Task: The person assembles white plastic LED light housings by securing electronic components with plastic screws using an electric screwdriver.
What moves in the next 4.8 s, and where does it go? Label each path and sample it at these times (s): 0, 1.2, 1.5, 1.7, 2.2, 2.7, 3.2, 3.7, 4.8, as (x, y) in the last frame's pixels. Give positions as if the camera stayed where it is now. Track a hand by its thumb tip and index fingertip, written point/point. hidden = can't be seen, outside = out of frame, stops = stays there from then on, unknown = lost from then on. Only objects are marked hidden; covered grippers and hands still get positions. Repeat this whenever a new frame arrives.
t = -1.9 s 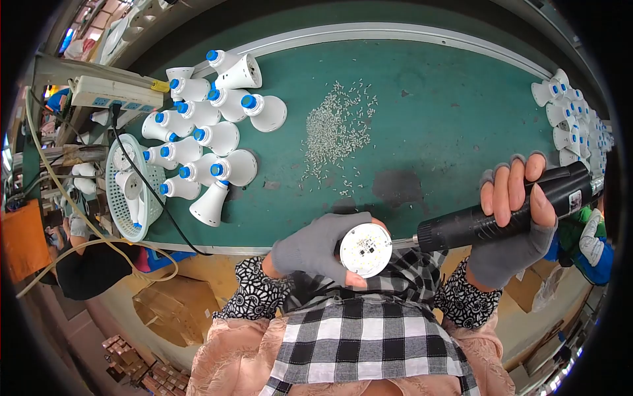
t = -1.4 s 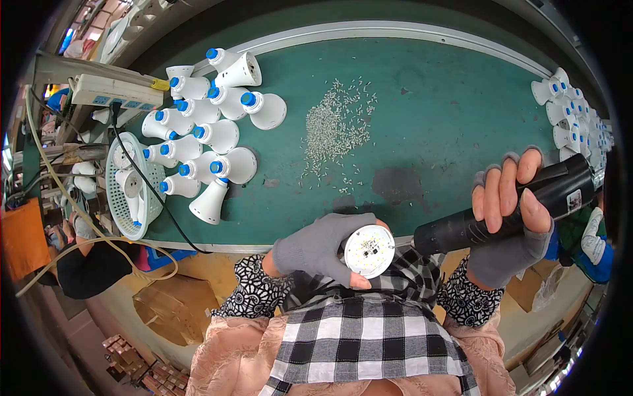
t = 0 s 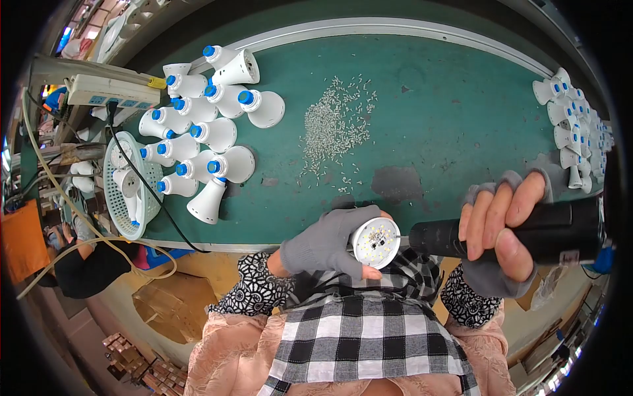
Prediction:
black electric screwdriver: (509, 234) (492, 193) (497, 198) (499, 201) (494, 199) (491, 200) (492, 211) (485, 197) (499, 212)
white LED bulb housing: (375, 243) (379, 205) (427, 165) (491, 105) (527, 81) stops
white LED bulb housing: (238, 69) (238, 69) (238, 69) (238, 69) (238, 69) (239, 69) (227, 17) (352, 220) (394, 252)
left hand: (380, 279)/(388, 230) (397, 248)/(393, 178) (449, 210)/(442, 144) (512, 135)/(496, 105) (527, 111)/(514, 77) (243, 89)/(232, 63) (254, 26)/(235, 13) (363, 249)/(362, 205) (403, 286)/(411, 227)
right hand: (501, 240)/(520, 206) (514, 173)/(508, 165) (509, 187)/(504, 178) (508, 191)/(503, 183) (507, 187)/(503, 178) (508, 185)/(503, 177) (513, 196)/(510, 189) (509, 178)/(506, 178) (531, 192)/(527, 189)

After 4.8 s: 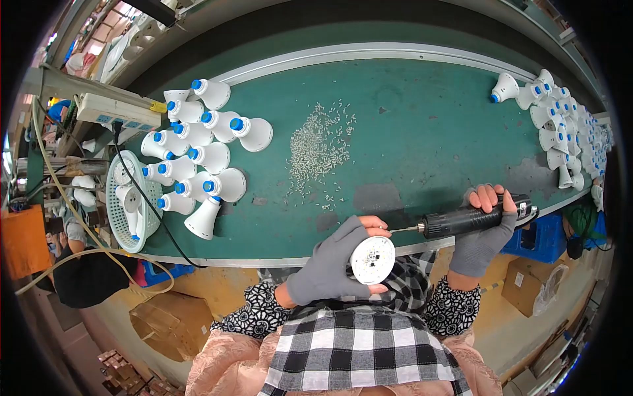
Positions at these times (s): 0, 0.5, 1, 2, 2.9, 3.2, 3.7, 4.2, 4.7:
black electric screwdriver: (477, 218) (477, 217) (491, 234) (491, 250) (491, 260) (480, 281) (478, 282) (485, 257) (397, 217)
white LED bulb housing: (372, 260) (374, 263) (376, 265) (367, 256) (370, 256) (373, 254) (373, 258) (373, 255) (357, 205)
left hand: (384, 293)/(388, 237) (386, 292)/(391, 237) (384, 292)/(392, 244) (381, 278)/(377, 232) (385, 276)/(383, 232) (387, 274)/(382, 228) (386, 281)/(381, 236) (388, 276)/(381, 231) (361, 227)/(338, 184)
right hand: (508, 194)/(503, 192) (509, 195)/(504, 190) (521, 237)/(522, 216) (529, 241)/(528, 228) (529, 260)/(532, 241) (504, 304)/(521, 275) (486, 302)/(509, 270) (476, 274)/(497, 238) (374, 219)/(377, 195)

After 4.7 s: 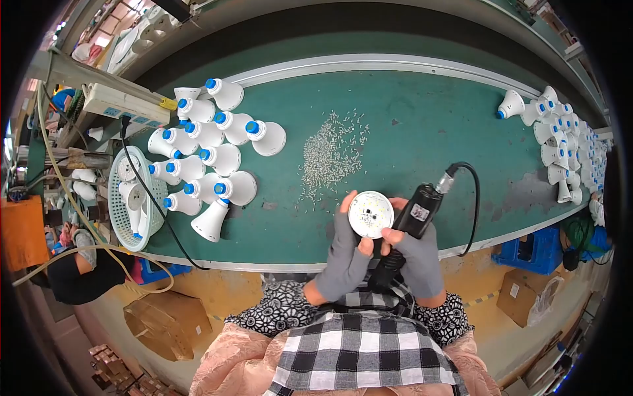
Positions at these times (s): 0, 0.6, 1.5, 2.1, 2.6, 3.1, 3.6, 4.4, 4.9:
black electric screwdriver: (408, 228) (453, 216) (430, 182) (463, 208) (473, 218) (484, 235) (490, 283) (476, 288) (478, 281)
white LED bulb housing: (371, 215) (353, 239) (324, 243) (353, 255) (356, 260) (364, 260) (381, 250) (385, 251) (386, 251)
left hand: (374, 236)/(351, 193) (365, 251)/(367, 227) (337, 239)/(341, 227) (369, 260)/(373, 228) (368, 262)/(376, 235) (375, 266)/(380, 239) (392, 246)/(392, 233) stops
right hand: (386, 229)/(388, 206) (431, 211)/(435, 200) (448, 158)/(446, 158) (497, 183)/(491, 187) (504, 197)/(501, 191) (515, 230)/(519, 211) (516, 291)/(526, 279) (486, 300)/(510, 280) (473, 294)/(499, 269)

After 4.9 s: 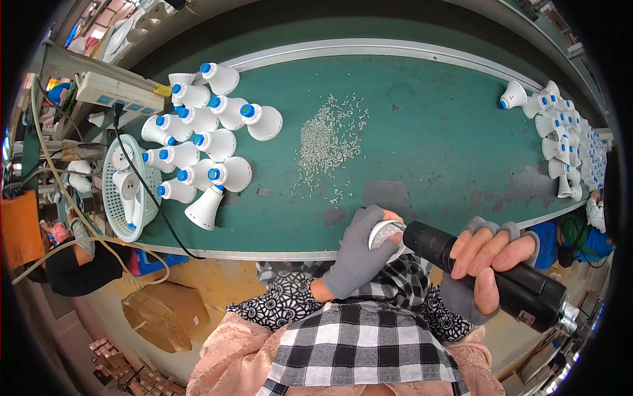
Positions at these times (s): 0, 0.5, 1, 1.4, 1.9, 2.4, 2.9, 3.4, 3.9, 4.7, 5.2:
black electric screwdriver: (485, 272) (490, 268) (433, 182) (430, 180) (470, 210) (473, 216) (477, 217) (504, 234) (492, 283) (480, 288) (479, 286)
white LED bulb housing: (386, 240) (382, 241) (328, 253) (326, 248) (349, 252) (353, 250) (356, 252) (365, 242) (377, 227) stops
left hand: (394, 238)/(394, 223) (394, 239)/(393, 223) (341, 248)/(340, 235) (337, 244)/(338, 230) (366, 254)/(374, 222) (366, 251)/(371, 222) (364, 252)/(374, 225) (379, 242)/(380, 221) (390, 221)/(386, 207) stops
right hand: (480, 286)/(506, 261) (482, 280)/(512, 253) (440, 160)/(449, 151) (439, 156)/(442, 152) (506, 190)/(502, 185) (511, 198)/(507, 192) (511, 198)/(509, 190) (537, 226)/(539, 207) (512, 297)/(524, 279) (486, 302)/(508, 281) (465, 300)/(496, 277)

